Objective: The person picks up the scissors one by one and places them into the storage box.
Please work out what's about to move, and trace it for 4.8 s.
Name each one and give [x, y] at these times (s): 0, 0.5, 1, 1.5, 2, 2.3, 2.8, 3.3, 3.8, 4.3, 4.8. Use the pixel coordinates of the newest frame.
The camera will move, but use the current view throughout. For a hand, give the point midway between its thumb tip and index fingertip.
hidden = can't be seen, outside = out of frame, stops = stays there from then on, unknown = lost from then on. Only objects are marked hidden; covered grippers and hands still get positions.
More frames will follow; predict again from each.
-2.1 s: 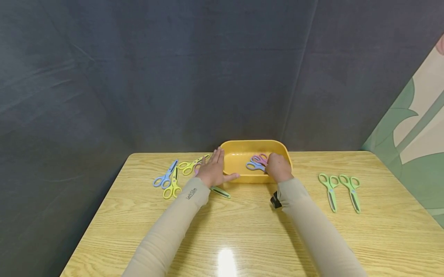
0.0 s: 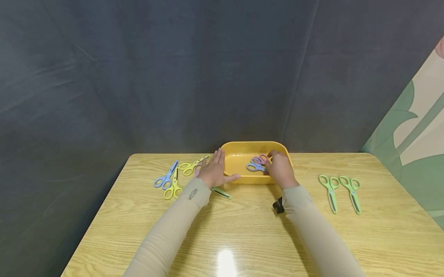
right hand: [273, 159] [275, 159] [283, 159] [294, 159] [304, 160] [310, 162] [320, 168] [331, 175] [334, 188] [337, 187] [337, 190]

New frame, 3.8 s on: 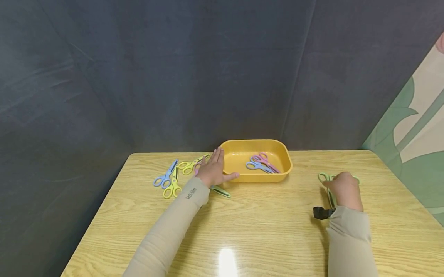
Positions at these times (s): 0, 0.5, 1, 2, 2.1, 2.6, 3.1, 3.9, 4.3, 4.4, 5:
green scissors: [329, 190] [329, 189] [328, 187] [327, 186] [327, 186] [328, 187] [325, 185] [322, 179] [320, 176] [320, 174] [318, 169]
right hand: [334, 186] [337, 184] [337, 188] [338, 187] [338, 187] [335, 188] [334, 188] [326, 184] [324, 180] [325, 177] [323, 170]

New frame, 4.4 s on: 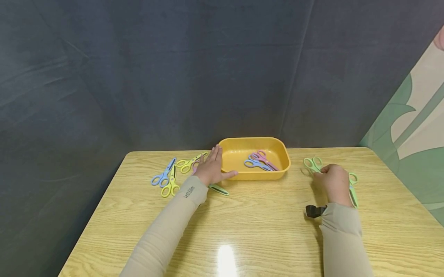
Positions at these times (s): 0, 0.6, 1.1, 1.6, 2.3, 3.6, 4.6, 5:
green scissors: [318, 172] [316, 166] [308, 164] [303, 163] [290, 158] [272, 151] [267, 155] [267, 156]
right hand: [323, 175] [321, 168] [314, 165] [308, 163] [296, 159] [278, 154] [273, 159] [274, 161]

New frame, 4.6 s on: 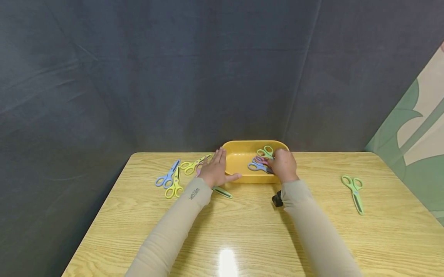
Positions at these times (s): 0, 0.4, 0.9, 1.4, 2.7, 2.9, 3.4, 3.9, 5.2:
right hand: [277, 162] [278, 164] [276, 164] [279, 162] [277, 162] [277, 161] [277, 154] [278, 154] [299, 159]

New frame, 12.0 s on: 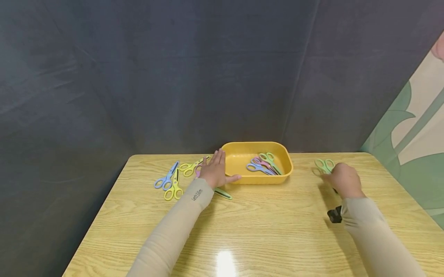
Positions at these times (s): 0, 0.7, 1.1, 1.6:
green scissors: [330, 174] [320, 163] [308, 158] hidden
right hand: [333, 179] [325, 169] [314, 163] unknown

